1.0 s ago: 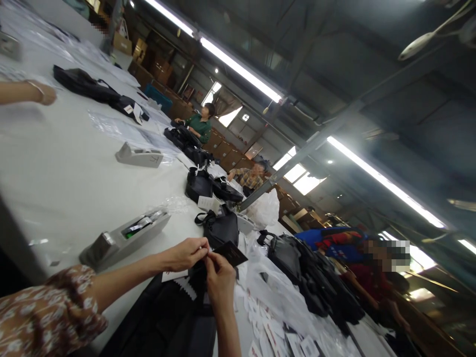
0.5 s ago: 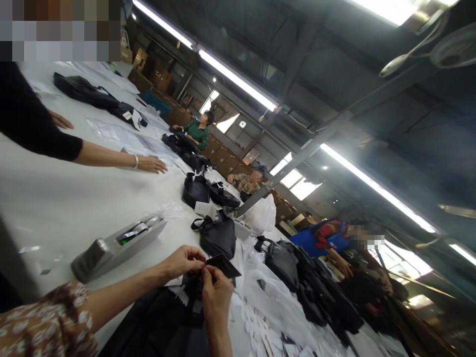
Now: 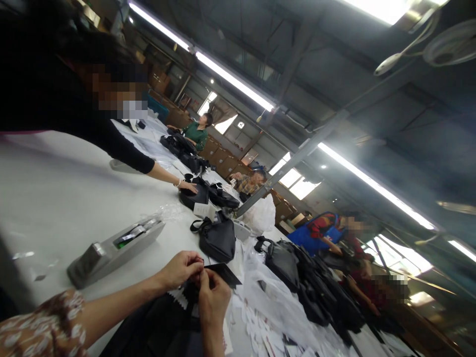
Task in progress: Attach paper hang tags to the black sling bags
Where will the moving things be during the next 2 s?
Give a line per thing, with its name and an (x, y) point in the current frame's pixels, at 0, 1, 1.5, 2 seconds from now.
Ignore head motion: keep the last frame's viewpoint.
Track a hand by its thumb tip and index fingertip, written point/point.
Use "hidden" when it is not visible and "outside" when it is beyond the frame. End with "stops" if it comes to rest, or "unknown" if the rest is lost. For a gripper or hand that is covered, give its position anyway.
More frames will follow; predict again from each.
bunch of black and white hang tags: (222, 276) (203, 294) (200, 291) (190, 319)
left hand: (207, 264)/(202, 268) (193, 270)/(187, 279) (194, 294)/(198, 287) (190, 301)/(196, 289)
right hand: (204, 267)/(199, 269) (219, 265)/(212, 254) (238, 272)/(220, 278) (194, 322)/(209, 289)

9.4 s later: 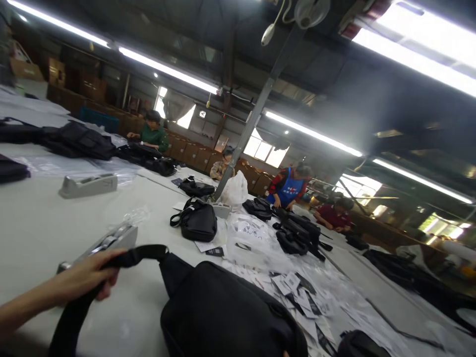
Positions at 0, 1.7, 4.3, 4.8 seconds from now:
black sling bag: (227, 312) (179, 273) (182, 307) (178, 310)
left hand: (117, 272)/(135, 252) (150, 279)/(175, 239) (190, 248)/(196, 253) (194, 255)/(194, 254)

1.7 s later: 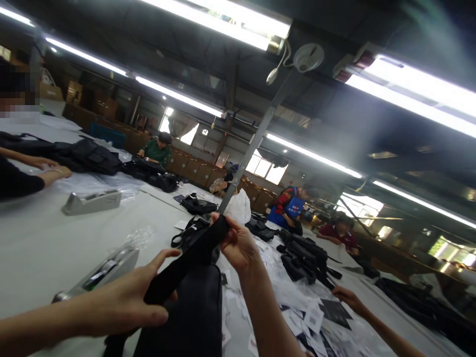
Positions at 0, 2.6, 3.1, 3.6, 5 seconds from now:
black sling bag: (190, 312) (183, 351) (178, 356) (176, 356) outside
left hand: (160, 321)/(184, 270) (193, 276)/(199, 282) (197, 283)/(197, 283) (185, 309)/(187, 317) (185, 318)/(186, 320)

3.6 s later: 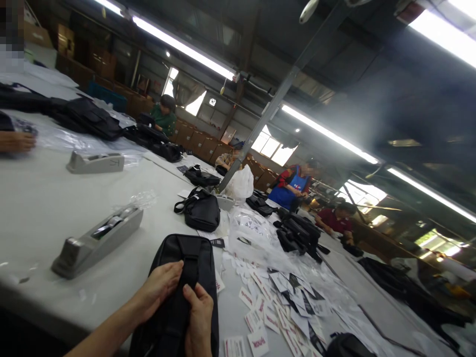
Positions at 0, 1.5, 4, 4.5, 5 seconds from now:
right hand: (185, 284)/(182, 277) (176, 289)/(170, 290) unknown

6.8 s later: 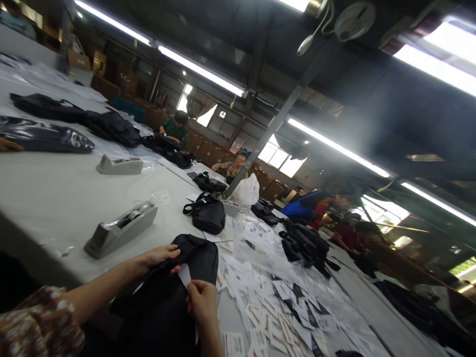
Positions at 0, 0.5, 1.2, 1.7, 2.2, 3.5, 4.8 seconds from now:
black sling bag: (171, 297) (175, 293) (174, 293) (177, 295) (179, 293) (192, 255) hidden
white serrated paper strip: (187, 281) (182, 266) (183, 270) (179, 260) (171, 258) (177, 249) (171, 263)
left hand: (186, 250)/(180, 254) (184, 254)/(181, 262) (183, 259)/(178, 260) (181, 264)/(178, 264) (169, 251)/(170, 256) (169, 242)/(169, 244) unknown
right hand: (187, 281)/(185, 289) (179, 260)/(178, 266) (189, 271)/(190, 270) (183, 262)/(180, 263) (175, 256)/(174, 261) unknown

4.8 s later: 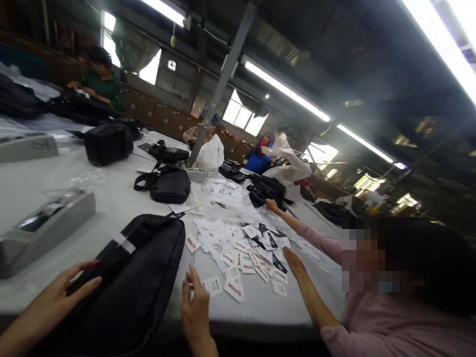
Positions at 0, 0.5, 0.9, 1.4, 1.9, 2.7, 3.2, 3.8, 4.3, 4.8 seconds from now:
white hang tag with red logo: (213, 287) (212, 292) (222, 280) (231, 253) (264, 241) (210, 272) (206, 257) (186, 300) hidden hidden
thin tag fastener string: hidden hidden hidden hidden hidden (250, 234) (231, 243) (199, 248) (156, 235) (144, 222)
right hand: (187, 282)/(189, 265) (205, 300)/(205, 282) (222, 284)/(214, 280) (238, 245)/(234, 247) (264, 236)/(261, 237) (255, 233)/(250, 233) (239, 240)/(234, 239) (202, 249)/(198, 250) (165, 240)/(161, 243) (151, 223)/(148, 228)

